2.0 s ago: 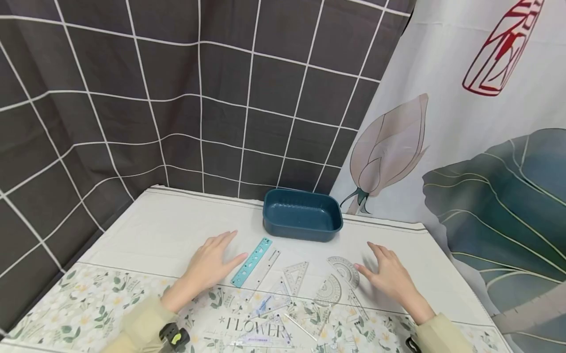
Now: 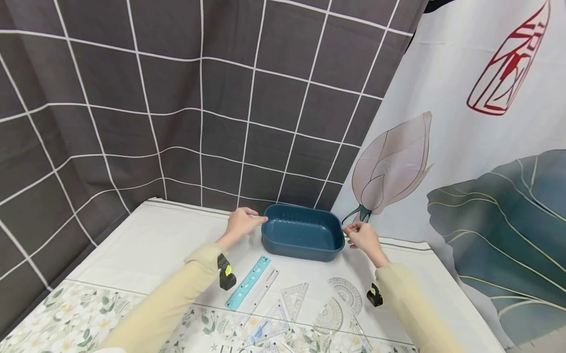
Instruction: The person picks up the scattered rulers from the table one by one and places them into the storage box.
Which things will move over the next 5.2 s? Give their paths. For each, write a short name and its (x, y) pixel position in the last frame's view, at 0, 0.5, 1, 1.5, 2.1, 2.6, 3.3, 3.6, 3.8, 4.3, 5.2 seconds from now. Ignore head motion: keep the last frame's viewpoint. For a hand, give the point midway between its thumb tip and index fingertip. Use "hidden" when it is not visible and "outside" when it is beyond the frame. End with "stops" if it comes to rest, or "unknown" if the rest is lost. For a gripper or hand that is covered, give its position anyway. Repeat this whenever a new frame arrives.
dark teal storage box: (302, 233) (302, 233) (303, 233) (303, 237) (305, 242) stops
left hand: (264, 218) (266, 223) (267, 223) (268, 225) (269, 229) stops
right hand: (349, 231) (346, 230) (347, 232) (348, 235) (351, 242) (353, 244) (361, 257) (356, 275) (354, 284) (353, 291) (358, 287)

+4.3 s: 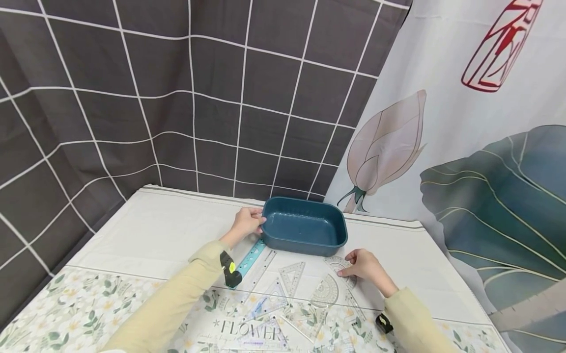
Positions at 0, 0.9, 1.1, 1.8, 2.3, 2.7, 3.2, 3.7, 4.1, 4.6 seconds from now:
clear protractor with arc cutouts: (342, 271) (344, 272) (345, 272) (347, 259) (341, 245) (326, 229) (311, 230) (307, 234) stops
right hand: (348, 270) (352, 266) (355, 265) (357, 251) (348, 237) (332, 220) (318, 221) (314, 229) (314, 232) (314, 234)

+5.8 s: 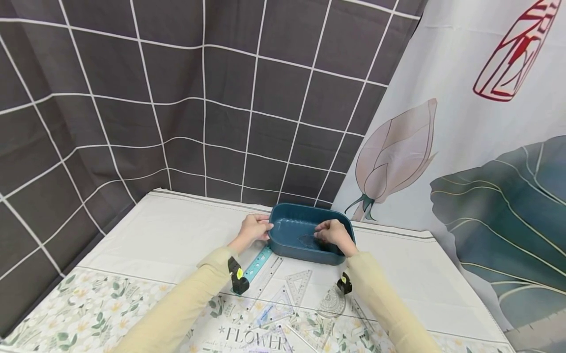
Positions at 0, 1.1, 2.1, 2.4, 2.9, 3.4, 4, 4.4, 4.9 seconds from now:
right hand: (319, 234) (277, 253) (256, 266) (253, 268) (254, 272) (255, 275) (255, 277) (251, 278) (258, 280)

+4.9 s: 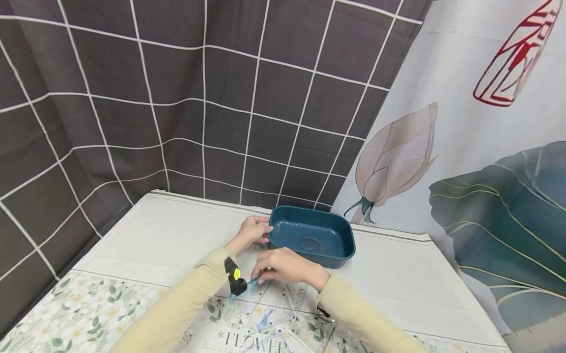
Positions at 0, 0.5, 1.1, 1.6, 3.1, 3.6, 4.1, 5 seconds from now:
turquoise straight ruler: (256, 280) (272, 285) (288, 282) (307, 251) stops
right hand: (258, 284) (272, 284) (288, 276) (309, 247) (315, 245) (316, 245) (317, 240) (317, 255)

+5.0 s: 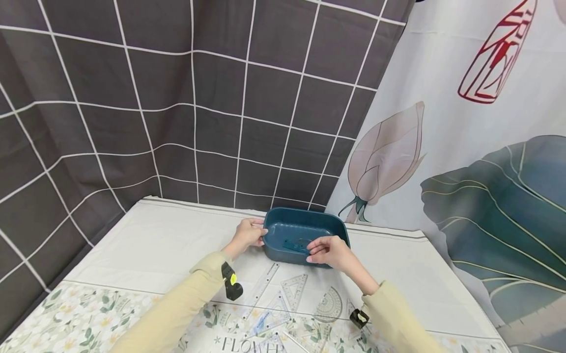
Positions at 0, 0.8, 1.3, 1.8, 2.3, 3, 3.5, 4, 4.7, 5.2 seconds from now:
small clear triangle ruler: (294, 288) (294, 288) (294, 289) (297, 290) (300, 288) (308, 285) (307, 276) (305, 249) (307, 231) (303, 243)
right hand: (312, 256) (299, 285) (295, 290) (300, 294) (305, 294) (316, 279) (319, 271) (319, 243) (318, 226) (315, 238)

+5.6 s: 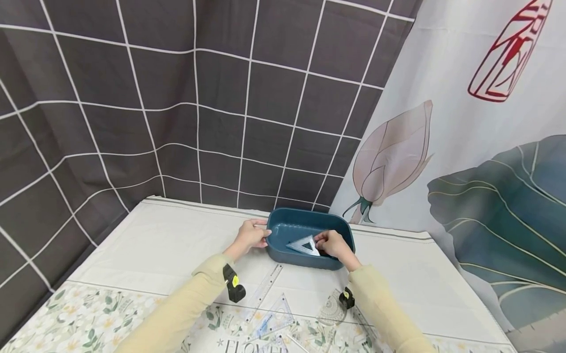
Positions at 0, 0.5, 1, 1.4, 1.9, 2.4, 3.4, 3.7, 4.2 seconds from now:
right hand: (320, 245) (320, 246) (317, 233) (309, 236) (301, 256) (291, 289) (285, 312) (286, 310) (287, 299)

